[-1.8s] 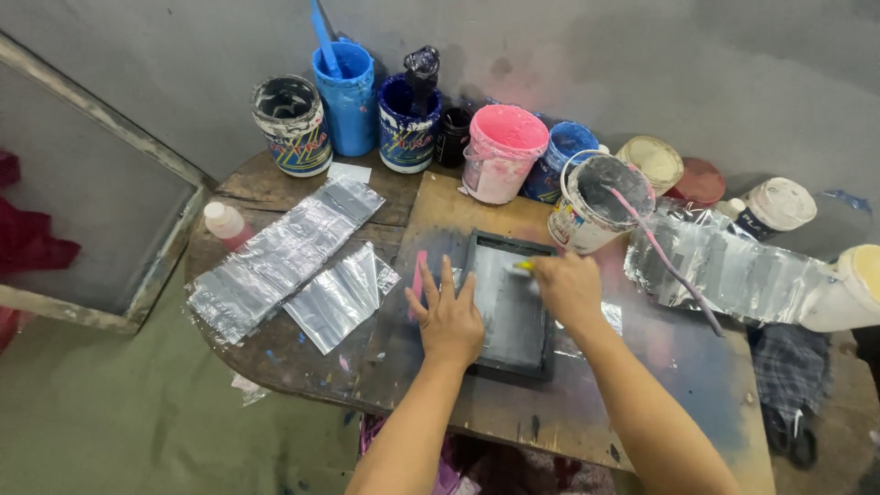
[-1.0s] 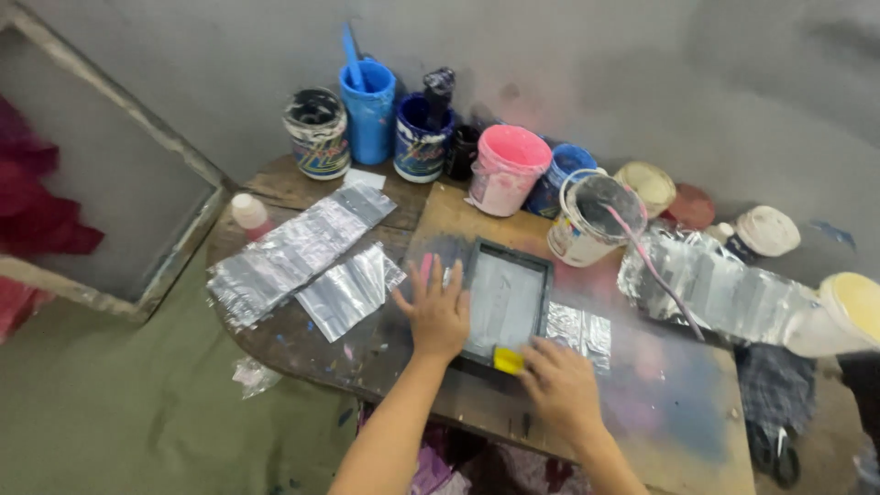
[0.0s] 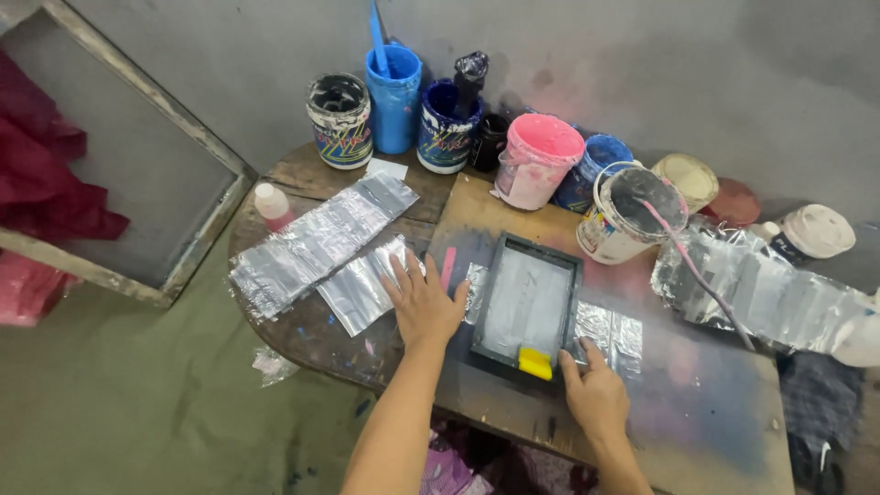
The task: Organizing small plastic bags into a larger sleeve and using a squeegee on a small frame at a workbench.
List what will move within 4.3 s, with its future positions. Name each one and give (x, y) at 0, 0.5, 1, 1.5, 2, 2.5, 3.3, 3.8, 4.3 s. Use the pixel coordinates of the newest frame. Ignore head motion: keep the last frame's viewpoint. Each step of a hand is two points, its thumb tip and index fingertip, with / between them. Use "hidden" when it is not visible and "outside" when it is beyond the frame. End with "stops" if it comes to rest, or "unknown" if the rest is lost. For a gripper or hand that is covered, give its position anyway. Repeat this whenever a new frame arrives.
small black screen-printing frame: (527, 308) (526, 310) (529, 307) (530, 302) (532, 301) (617, 329) (577, 321) stops
right hand: (566, 353)/(584, 339) (560, 350)/(576, 335) (565, 350)/(577, 335) (567, 349)/(577, 333) (568, 352)/(577, 336) (654, 386)/(661, 369) (617, 371)/(625, 354) stops

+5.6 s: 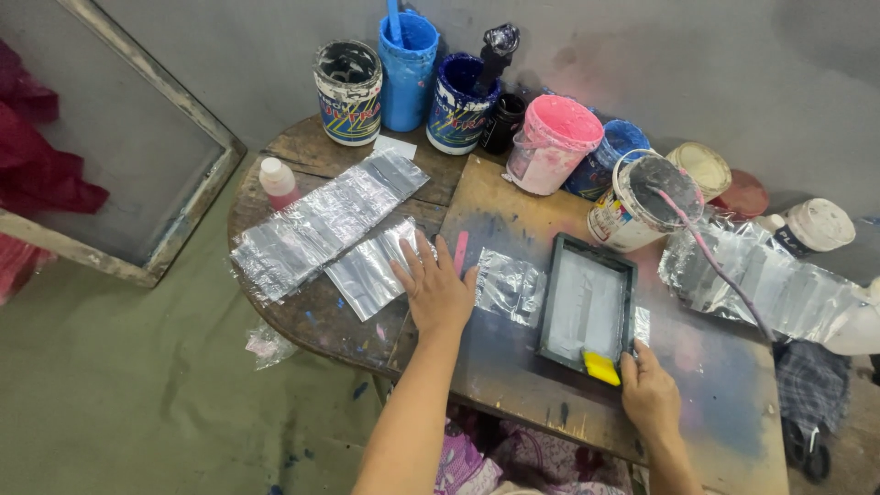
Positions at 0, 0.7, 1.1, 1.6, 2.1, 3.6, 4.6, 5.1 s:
yellow squeegee: (601, 367) (601, 367) (601, 367) (600, 368) (597, 367) (595, 366) (585, 289) (594, 300)
left hand: (474, 266)/(436, 236) (476, 263)/(436, 236) (506, 309)/(491, 278) (573, 310)/(566, 282) (569, 313)/(564, 282) (569, 311)/(557, 274) (568, 299)/(557, 274) (567, 299)/(557, 273)
right hand: (626, 356)/(636, 341) (626, 355)/(639, 340) (628, 379)/(636, 356) (595, 379)/(601, 359) (630, 335)/(622, 317) (579, 385)/(582, 361) (594, 300)/(583, 290) (604, 308)/(595, 306)

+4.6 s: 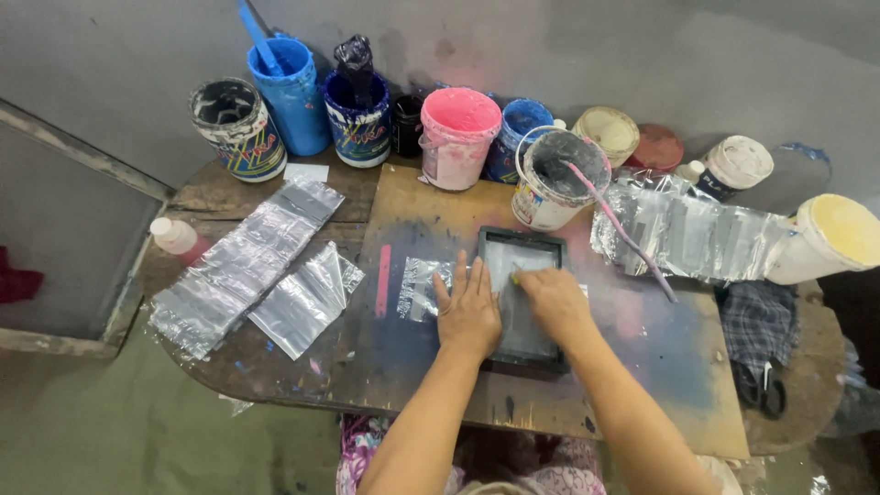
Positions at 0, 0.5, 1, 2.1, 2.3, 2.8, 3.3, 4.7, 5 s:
yellow squeegee: (517, 276) (525, 286) (540, 335) (518, 260) (523, 246) (512, 330) (527, 298) (514, 272) (515, 325)
right hand: (530, 285)/(518, 277) (539, 291)/(531, 290) (547, 334)/(540, 334) (521, 261)/(519, 254) (527, 250)/(525, 243) (528, 339)/(517, 336) (541, 298)/(534, 302) (523, 273)/(520, 278) (527, 326)/(521, 326)

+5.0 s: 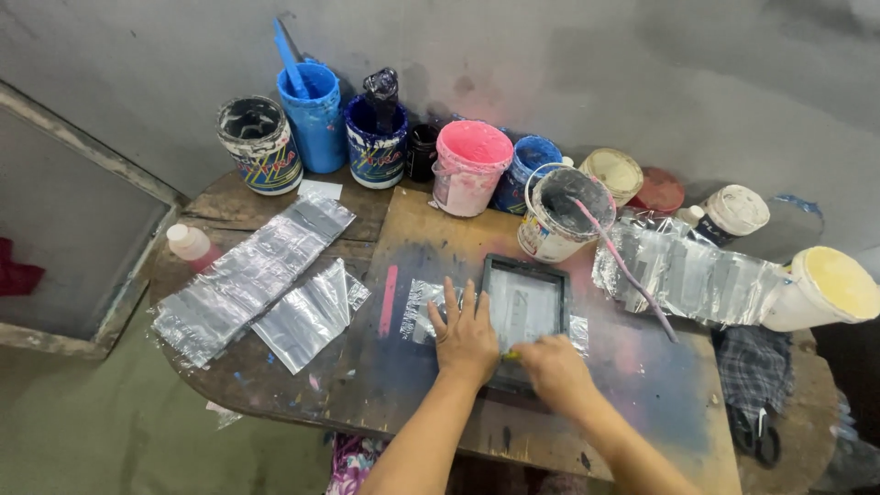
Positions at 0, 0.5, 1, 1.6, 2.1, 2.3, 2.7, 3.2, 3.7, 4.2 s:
yellow squeegee: (513, 355) (504, 329) (537, 284) (531, 343) (507, 333) (507, 375) (534, 279) (525, 368) (520, 318) (539, 279)
right hand: (525, 357)/(519, 356) (514, 328)/(508, 331) (544, 285)/(540, 286) (541, 344)/(538, 344) (517, 334)/(513, 338) (514, 376)/(511, 378) (537, 284)/(534, 277) (532, 369)/(527, 366) (526, 320)/(522, 321) (546, 282)/(541, 279)

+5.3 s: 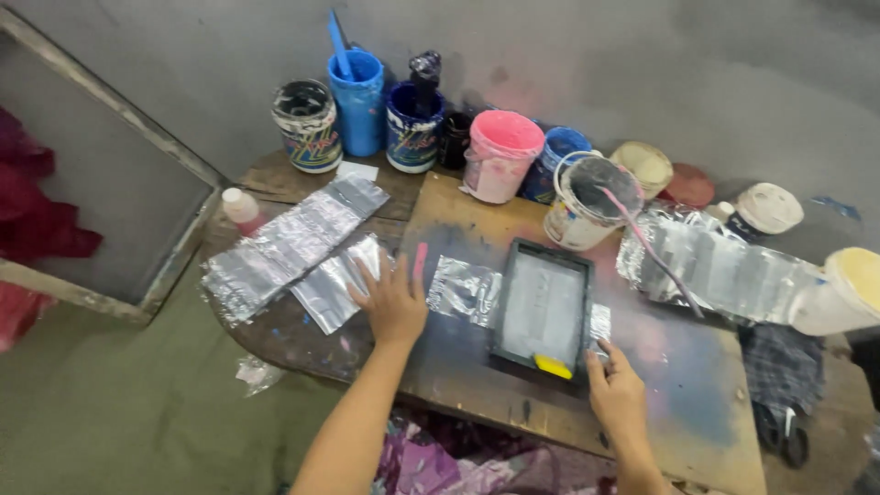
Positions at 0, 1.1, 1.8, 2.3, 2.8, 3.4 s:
small black screen-printing frame: (543, 311) (547, 310) (551, 309) (554, 307) (628, 344) (591, 325)
left hand: (416, 276)/(406, 257) (437, 271)/(407, 247) stops
right hand: (591, 354)/(598, 342) (585, 355)/(593, 345) (588, 355)/(595, 346) (591, 355)/(596, 347) (667, 398)/(675, 389) (630, 373)/(637, 361)

